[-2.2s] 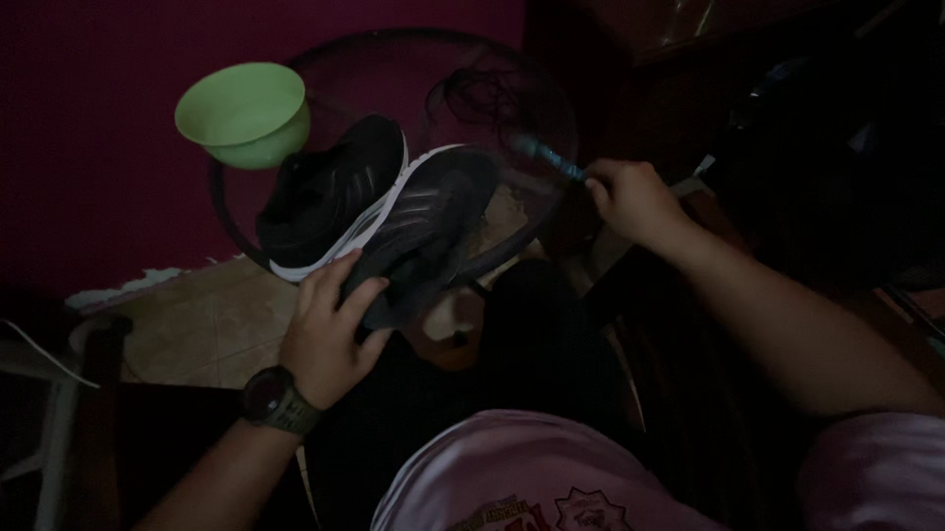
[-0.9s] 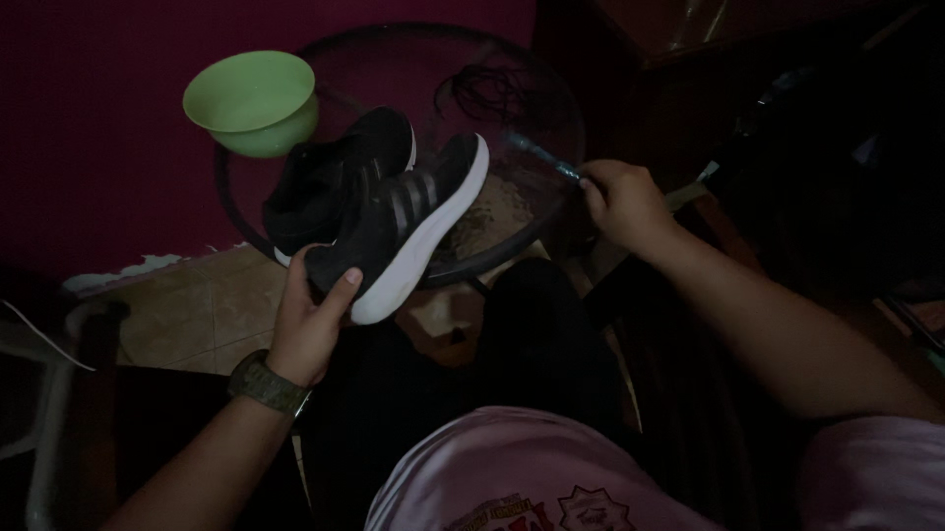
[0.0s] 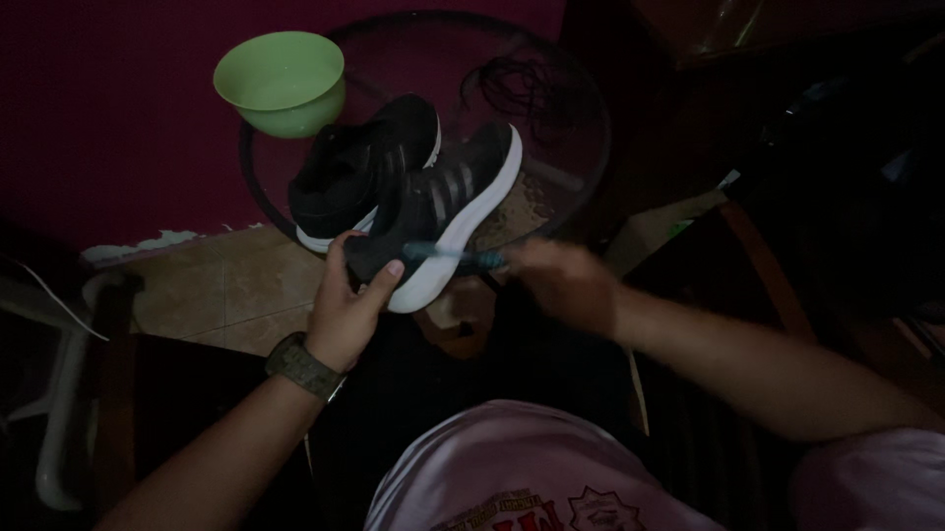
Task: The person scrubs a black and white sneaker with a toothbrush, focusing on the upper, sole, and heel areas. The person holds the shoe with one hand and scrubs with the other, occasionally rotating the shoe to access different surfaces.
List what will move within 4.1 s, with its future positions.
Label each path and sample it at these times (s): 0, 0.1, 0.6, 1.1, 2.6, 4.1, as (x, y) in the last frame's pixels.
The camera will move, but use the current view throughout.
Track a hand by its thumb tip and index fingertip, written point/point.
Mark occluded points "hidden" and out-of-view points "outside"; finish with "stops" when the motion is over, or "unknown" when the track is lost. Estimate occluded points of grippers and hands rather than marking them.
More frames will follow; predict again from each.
blue toothbrush: (464, 257) (487, 209) (498, 207) (475, 225) (543, 173) (562, 155)
left hand: (396, 262)/(376, 231) (398, 266)/(374, 234) (412, 278)/(384, 238) (410, 276)/(379, 235) (397, 270)/(371, 241) (384, 268)/(366, 241)
right hand: (521, 269)/(503, 257) (532, 242)/(521, 228) (545, 234)/(531, 218) (543, 249)/(522, 219) (583, 205)/(575, 189) (600, 182)/(590, 171)

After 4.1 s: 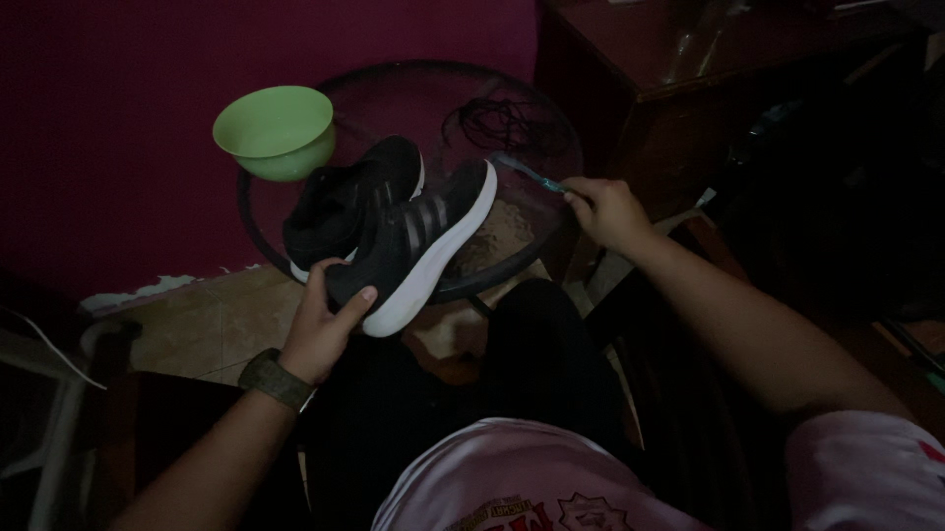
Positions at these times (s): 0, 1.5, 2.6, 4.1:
blue toothbrush: (533, 176) (448, 288) (478, 247) (451, 287)
left hand: (371, 291)/(353, 266) (386, 313)/(382, 282) (404, 323)/(387, 271) (406, 328)/(392, 279)
right hand: (570, 199)/(560, 189) (521, 291)/(501, 277) (527, 255)/(505, 237) (527, 298)/(485, 276)

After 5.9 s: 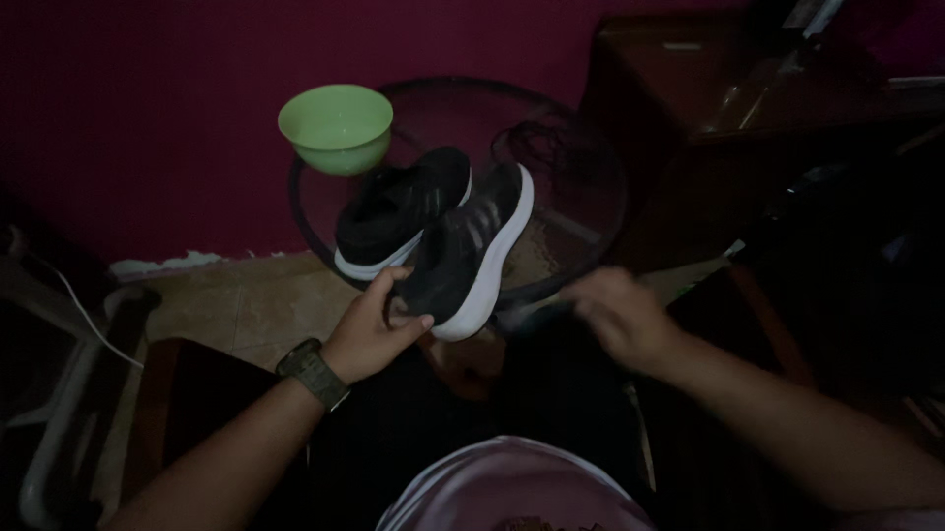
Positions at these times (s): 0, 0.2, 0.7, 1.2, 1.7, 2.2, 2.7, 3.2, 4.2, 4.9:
black sneaker with white sole: (467, 251) (466, 253) (473, 251) (495, 257) (475, 252) (493, 235) (507, 247) (515, 258) (464, 265) (470, 266)
blue toothbrush: (532, 313) (525, 290) (515, 309) (524, 299) (532, 279) (599, 184) (633, 168) (638, 176) (512, 281) (547, 219)
left hand: (431, 320)/(422, 275) (431, 322)/(425, 278) (431, 324)/(425, 276) (441, 340)/(441, 292) (433, 327)/(432, 283) (424, 343)/(436, 308) (413, 320)/(432, 301) (459, 334)/(406, 242) (461, 316)/(400, 234) (480, 333)/(406, 233)
right hand: (585, 312)/(570, 299) (573, 288)/(554, 275) (571, 302)/(551, 291) (584, 300)/(562, 282) (593, 289)/(572, 271) (615, 231)/(603, 225) (603, 239)/(605, 219) (599, 236)/(601, 222) (584, 298)/(551, 275) (589, 266)/(576, 240)

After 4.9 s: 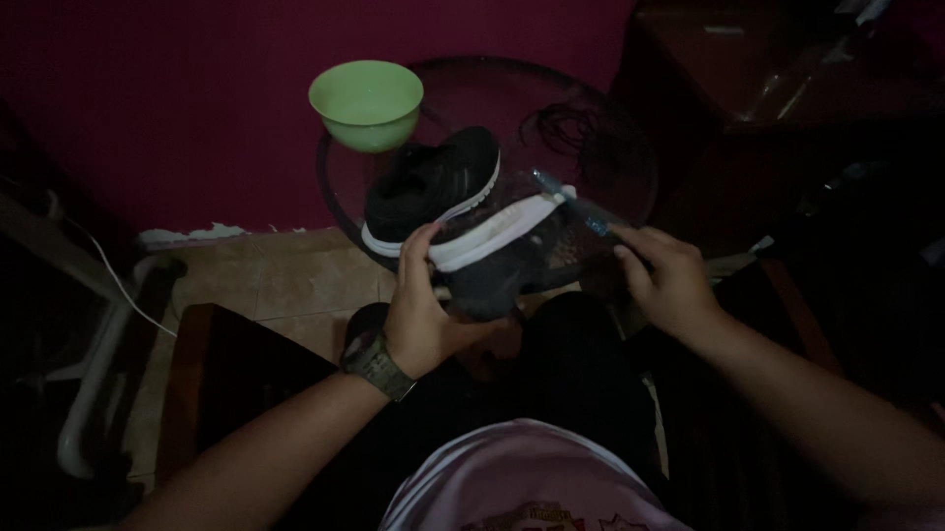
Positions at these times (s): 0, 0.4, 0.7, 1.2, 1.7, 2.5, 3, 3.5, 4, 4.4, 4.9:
black sneaker with white sole: (498, 254) (501, 245) (500, 251) (494, 249) (499, 253) (481, 233) (483, 239) (473, 229) (484, 231) (488, 245) (491, 238)
blue toothbrush: (576, 208) (543, 257) (538, 267) (509, 269) (506, 274) (539, 261) (552, 245) (539, 258) (561, 235) (540, 243) (537, 259)
left hand: (504, 322)/(434, 218) (504, 316)/(438, 221) (498, 317)/(442, 222) (489, 319)/(442, 227) (493, 319)/(448, 226) (484, 295)/(416, 203) (478, 305)/(420, 214) (469, 306)/(403, 216) (478, 309)/(404, 231) (475, 324)/(419, 235) (474, 316)/(416, 222)
right hand: (617, 258)/(605, 231) (609, 277)/(587, 253) (616, 280)/(592, 254) (595, 292)/(574, 266) (590, 289)/(567, 266) (608, 274)/(578, 252) (612, 267)/(589, 243) (606, 275)/(587, 253) (606, 265)/(594, 242) (597, 281)/(580, 251) (593, 282)/(574, 256)

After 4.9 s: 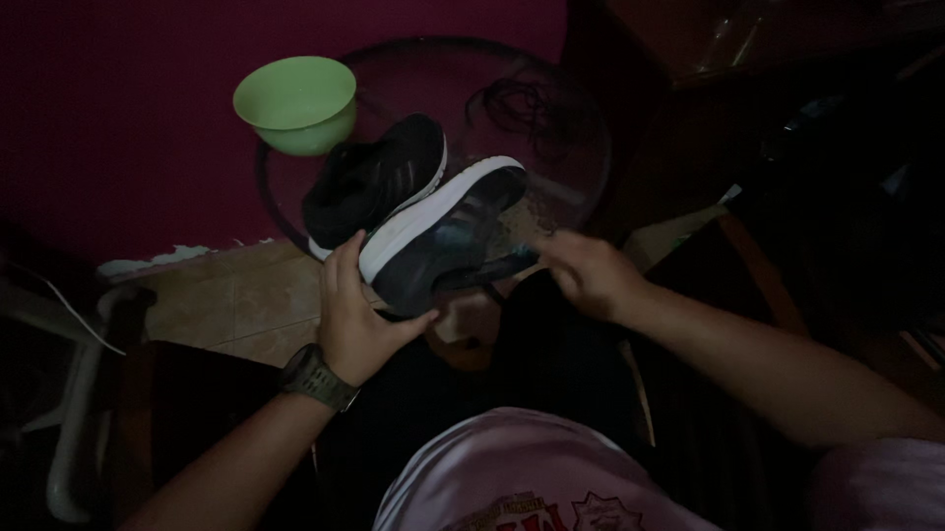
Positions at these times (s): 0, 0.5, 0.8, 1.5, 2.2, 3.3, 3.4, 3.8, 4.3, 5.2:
black sneaker with white sole: (440, 235) (407, 234) (441, 249) (483, 224) (479, 228) (468, 219) (465, 217) (466, 217) (463, 216) (481, 212)
blue toothbrush: (496, 248) (499, 222) (523, 187) (517, 166) (515, 259) (524, 207) (495, 244) (506, 253) (529, 198) (520, 202)
left hand: (435, 315)/(358, 228) (421, 287)/(324, 200) (468, 308)/(404, 211) (447, 248)/(408, 214) (449, 275)/(466, 248) (454, 280)/(438, 232) (456, 281)/(439, 228) (467, 303)/(440, 238) (459, 286)/(444, 237) (474, 295)/(448, 222)
right hand: (555, 265)/(534, 241) (553, 266)/(536, 246) (549, 262)/(541, 238) (520, 255)/(551, 236) (543, 299)/(532, 280) (565, 231)/(557, 216) (554, 244)/(541, 232) (563, 249)/(554, 238) (566, 234)/(560, 225) (561, 227)/(553, 215)

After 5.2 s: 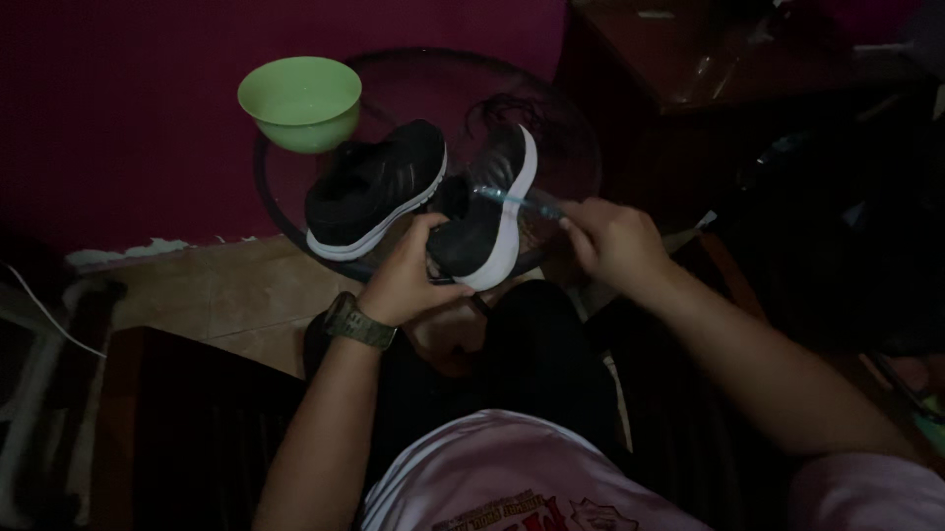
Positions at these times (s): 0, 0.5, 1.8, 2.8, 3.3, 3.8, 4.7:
black sneaker with white sole: (484, 209) (479, 187) (488, 204) (465, 220) (454, 227) (450, 233) (444, 233)
blue toothbrush: (523, 202) (536, 197) (564, 177) (541, 199) (540, 193) (500, 256) (496, 253)
left hand: (474, 290)/(452, 218) (488, 227)/(462, 182) (515, 233)/(495, 181) (456, 261)/(449, 210) (440, 275)/(432, 218) (429, 306)/(437, 252) (425, 301)/(434, 251)
right hand: (561, 228)/(554, 216) (578, 222)/(567, 207) (612, 206)/(602, 190) (585, 225)/(579, 213) (581, 223)/(570, 208) (548, 259)/(539, 248) (544, 266)/(531, 252)

